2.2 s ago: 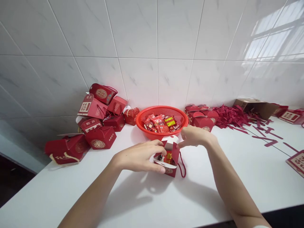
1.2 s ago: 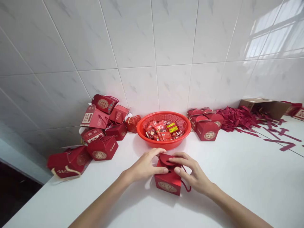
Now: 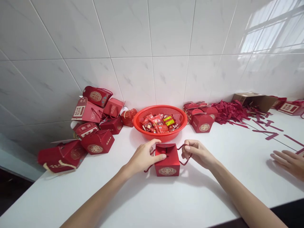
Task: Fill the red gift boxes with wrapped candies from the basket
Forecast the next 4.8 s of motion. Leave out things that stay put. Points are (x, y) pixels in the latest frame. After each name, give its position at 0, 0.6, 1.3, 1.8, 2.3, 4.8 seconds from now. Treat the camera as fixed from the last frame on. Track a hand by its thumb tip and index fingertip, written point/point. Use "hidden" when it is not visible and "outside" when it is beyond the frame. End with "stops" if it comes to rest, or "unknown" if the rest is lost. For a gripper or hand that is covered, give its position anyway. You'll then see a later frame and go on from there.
red gift box with red cord handles: (167, 161) (174, 159) (172, 170) (173, 161) (182, 167) (219, 122)
left hand: (166, 155)/(161, 145) (158, 146)/(162, 136) (171, 161)/(168, 142) (170, 155)/(170, 149) (175, 167)/(174, 144) unknown
right hand: (183, 148)/(188, 153) (192, 141)/(188, 137) (169, 146)/(173, 150) (169, 149)/(172, 151) (178, 139)/(180, 143) (183, 151)/(182, 155)

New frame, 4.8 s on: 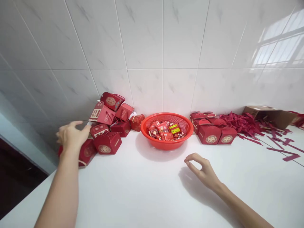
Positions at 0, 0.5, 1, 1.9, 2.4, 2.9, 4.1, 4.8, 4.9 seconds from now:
red gift box with tan rope handles: (85, 153) (81, 153) (96, 147) (177, 172) (177, 172) (177, 171) (173, 165) stops
right hand: (188, 161)/(186, 164) (184, 165)/(181, 168) (182, 167)/(179, 167) (196, 161)/(192, 178) (185, 175)/(180, 151) (183, 172)/(180, 149) (195, 150)/(190, 149) (198, 142)/(195, 140) (198, 142)/(196, 141)

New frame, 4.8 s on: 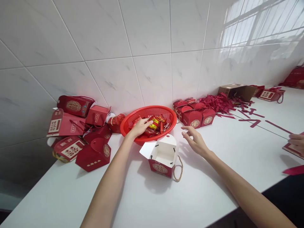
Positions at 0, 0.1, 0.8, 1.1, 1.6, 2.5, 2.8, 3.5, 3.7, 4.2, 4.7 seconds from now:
red candy packets with yellow label: hidden hidden (150, 119) (150, 121) (148, 117) (154, 110) (158, 109) (161, 108) stops
red candy packet with gold print: hidden hidden hidden hidden hidden (144, 128) (145, 129) (146, 128) (144, 122) (142, 123) (141, 120)
left hand: (155, 121)/(152, 125) (153, 120)/(152, 124) (144, 127)/(151, 121) (145, 124)/(150, 116) (148, 121)/(144, 113) (142, 120)/(141, 117) (143, 124)/(141, 123) (145, 123)/(142, 122) (141, 121)/(141, 119) (140, 119)/(138, 119) (137, 119)/(137, 116)
right hand: (182, 131)/(180, 129) (182, 131)/(181, 129) (154, 120)/(153, 117) (148, 124)/(154, 121) (148, 112)/(152, 113) (151, 108)/(152, 108) (156, 107)/(156, 107) (159, 105)/(160, 106) stops

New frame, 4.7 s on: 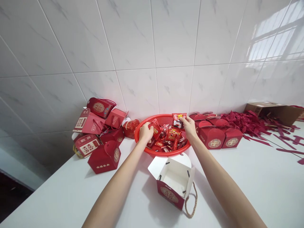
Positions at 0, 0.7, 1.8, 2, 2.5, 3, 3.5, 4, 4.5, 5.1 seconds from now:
red candy packets with yellow label: (179, 120) (179, 121) (178, 122) (179, 122) (178, 122) (175, 128) (182, 121) stops
small dark red wrapped candy: hidden hidden hidden hidden (166, 128) (166, 128) (176, 123) stops
left hand: (151, 127)/(151, 124) (164, 153)/(171, 146) (167, 153)/(171, 150) (168, 148)/(169, 148) (169, 130)/(166, 135) (171, 130)/(167, 127) (172, 152)/(177, 142) (166, 135)/(167, 125) (167, 154)/(173, 154) (164, 134)/(170, 132)
right hand: (179, 117)/(179, 118) (178, 118)/(178, 118) (178, 118)/(177, 118) (178, 118)/(177, 119) (178, 119)/(177, 119) (171, 122)/(172, 125) (179, 118)/(181, 118) stops

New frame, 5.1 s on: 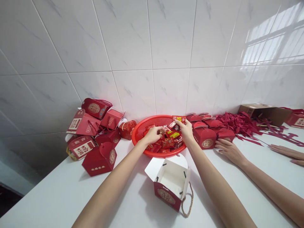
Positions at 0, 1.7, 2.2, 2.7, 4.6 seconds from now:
small dark red wrapped candy: (172, 125) (174, 123) (170, 125) (173, 138) hidden
red and white candy packet: hidden (164, 131) (161, 130) (158, 135) hidden
left hand: (161, 135)/(166, 133) (165, 136)/(169, 132) (164, 127)/(165, 128) (161, 138)/(164, 135) (181, 194)/(164, 200)
right hand: (174, 119)/(176, 120) (176, 118)/(175, 116) (172, 118)/(173, 118) (169, 130)/(170, 126) (173, 157)/(171, 156)

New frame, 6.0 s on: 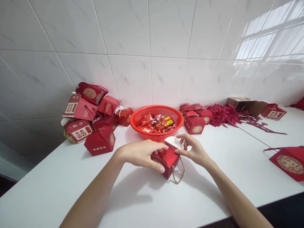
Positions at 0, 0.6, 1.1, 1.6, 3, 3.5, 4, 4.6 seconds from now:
red gift box with tan rope handles: (167, 159) (165, 160) (165, 161) (166, 162) (225, 141) (212, 123) (214, 122) (214, 122)
red gift box with rounded flaps and gold lettering: (100, 141) (100, 141) (100, 141) (100, 141) (100, 141) (100, 141) (100, 141) (109, 145)
left hand: (164, 168)/(168, 157) (165, 156)/(169, 145) (165, 159)/(162, 152) (167, 161)/(159, 151) unknown
right hand: (175, 149)/(176, 139) (174, 154)/(170, 151) (177, 151)/(183, 158) (185, 151)/(188, 152) (226, 115)/(227, 119) (214, 106)/(213, 110) (192, 129)/(191, 125) (170, 157)/(167, 157)

